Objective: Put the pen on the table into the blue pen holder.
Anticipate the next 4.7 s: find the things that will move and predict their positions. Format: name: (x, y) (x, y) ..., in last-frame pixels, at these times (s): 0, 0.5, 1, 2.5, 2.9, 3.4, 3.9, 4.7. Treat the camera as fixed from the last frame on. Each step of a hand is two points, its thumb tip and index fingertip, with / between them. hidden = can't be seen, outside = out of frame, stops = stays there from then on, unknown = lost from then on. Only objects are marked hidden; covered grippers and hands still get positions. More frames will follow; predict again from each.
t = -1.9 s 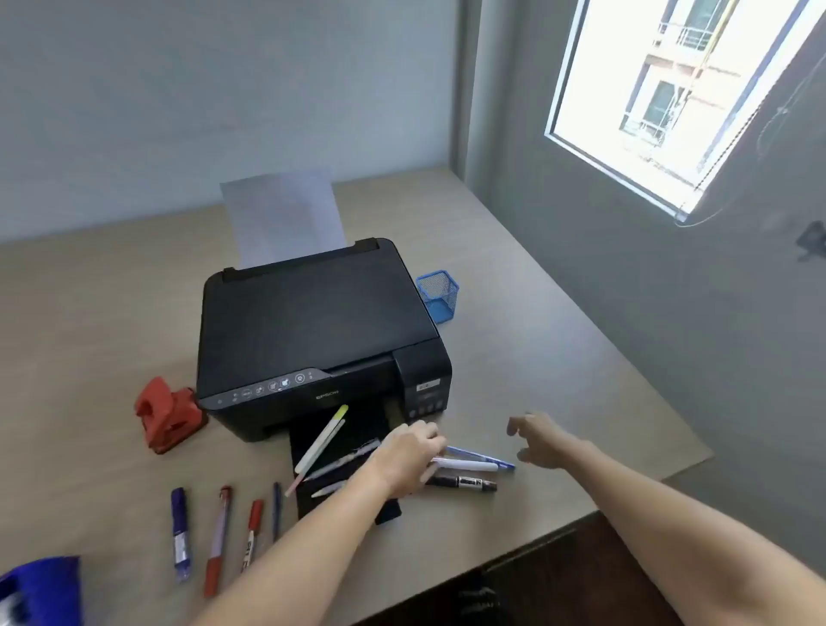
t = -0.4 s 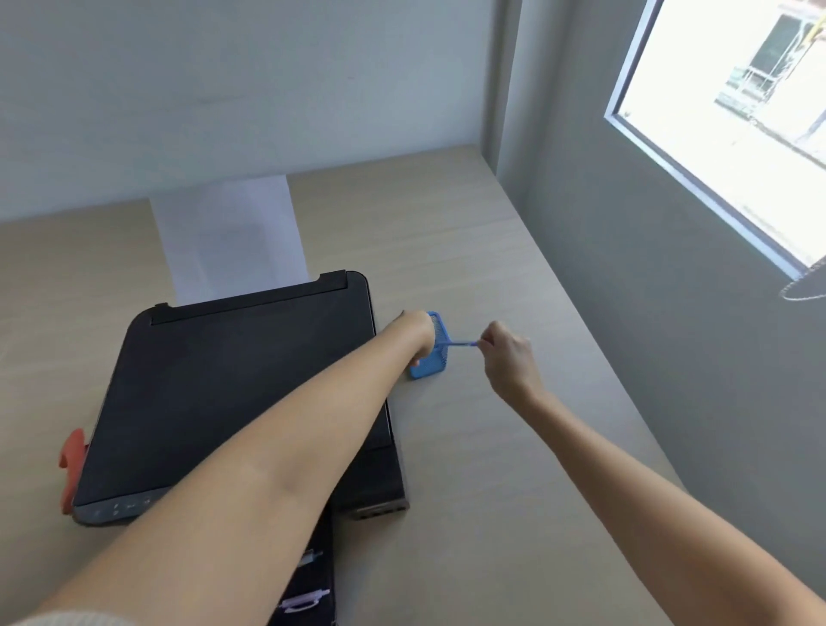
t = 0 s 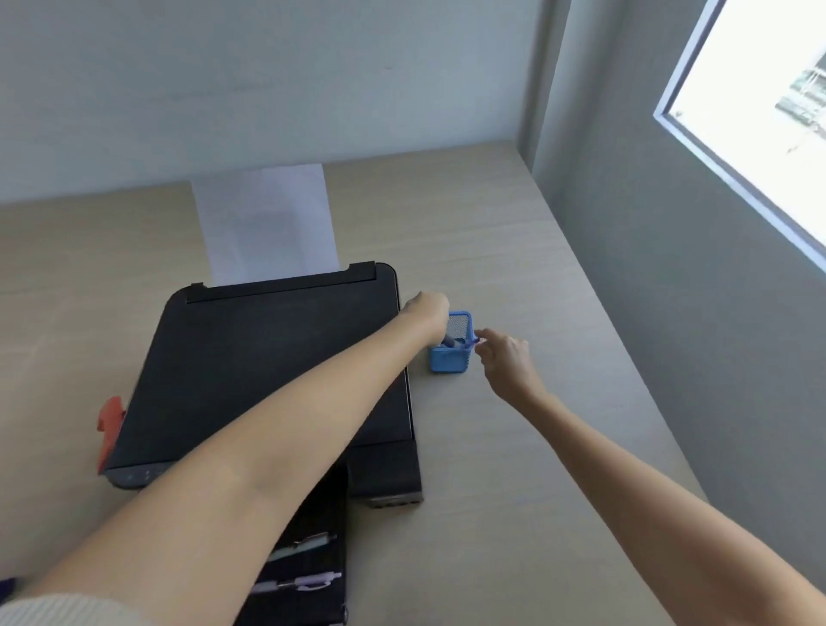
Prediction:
pair of pastel yellow-green pens: (269, 513) (269, 513) (275, 495) (443, 334) (441, 335) hidden hidden hidden
light blue and white pen: (299, 547) (299, 547) (295, 542) (466, 331) (467, 332) (410, 378) hidden hidden
white and lilac pen: (294, 583) (294, 583) (294, 583) (294, 583) (294, 583) (294, 583) (292, 578) (482, 317)
slim dark blue pen: outside outside outside outside outside outside (174, 602) (376, 316)
left hand: (437, 339)/(432, 332) (232, 541)/(235, 554) (230, 546)/(236, 511) (428, 328)/(430, 323) (432, 324)/(423, 320) (150, 550)/(156, 562) outside (358, 305)/(364, 313)
right hand: (490, 348)/(477, 341) (375, 553)/(370, 547) (321, 548)/(318, 520) (490, 325)/(476, 320) (478, 321)/(468, 316) (260, 594)/(272, 584) (322, 593)/(322, 573) (507, 322)/(509, 328)

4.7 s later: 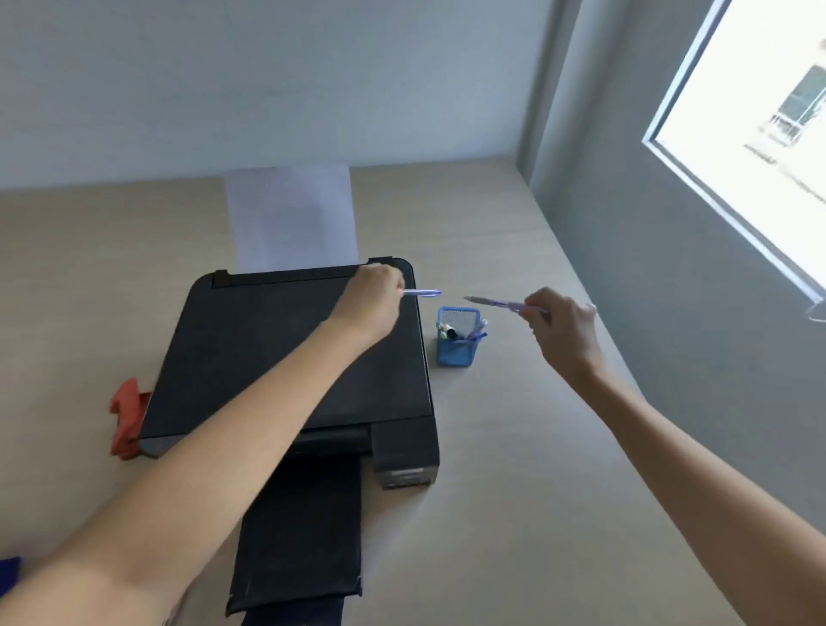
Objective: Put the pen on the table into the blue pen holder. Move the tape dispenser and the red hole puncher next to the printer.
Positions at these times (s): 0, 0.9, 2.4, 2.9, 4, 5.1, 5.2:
white marker with red cap: (168, 601) (168, 601) (112, 563) (458, 295) (476, 323) hidden hidden
red pen with translucent barrel: hidden hidden (47, 554) (326, 293) hidden hidden hidden
blue marker: hidden hidden (90, 535) (344, 286) (467, 332) hidden hidden
left hand: (392, 287)/(395, 296) (392, 298)/(396, 288) (90, 520)/(93, 536) (347, 283)/(356, 274) (458, 314)/(468, 303) outside outside
right hand: (525, 308)/(526, 314) (458, 284)/(447, 277) (114, 522)/(137, 524) (491, 274)/(488, 277) (482, 325)/(472, 325) (103, 355)/(109, 357) (79, 385)/(91, 385)

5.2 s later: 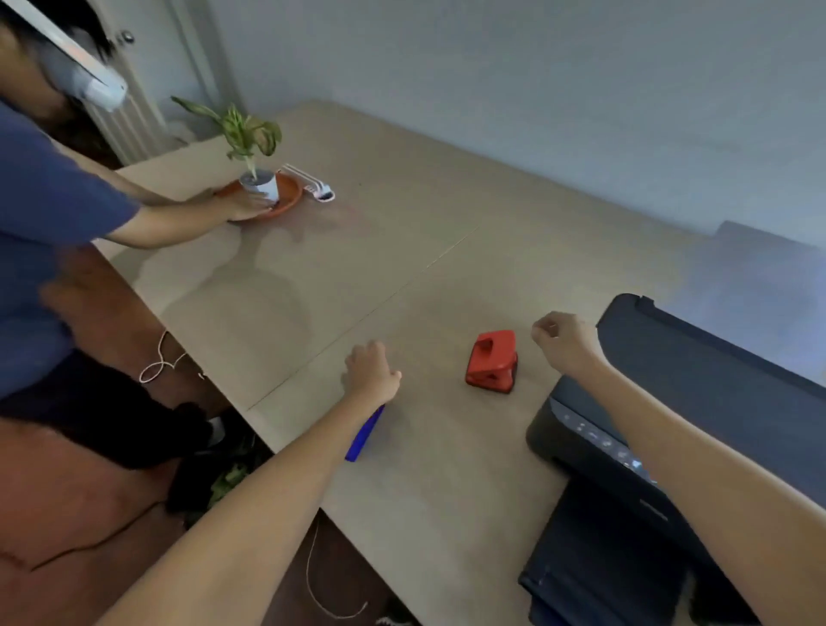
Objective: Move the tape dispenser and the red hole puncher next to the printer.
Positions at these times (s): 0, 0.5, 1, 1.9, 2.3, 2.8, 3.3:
blue tape dispenser: (365, 432) (352, 395) (472, 324) outside outside outside outside
red hole puncher: (492, 360) (487, 356) (567, 289) outside outside outside outside
left hand: (397, 372)/(379, 355) (369, 413)/(350, 391) (458, 340)/(441, 324) outside outside outside outside
right hand: (536, 330)/(533, 332) (492, 351)/(494, 351) (585, 286)/(596, 289) outside outside outside outside

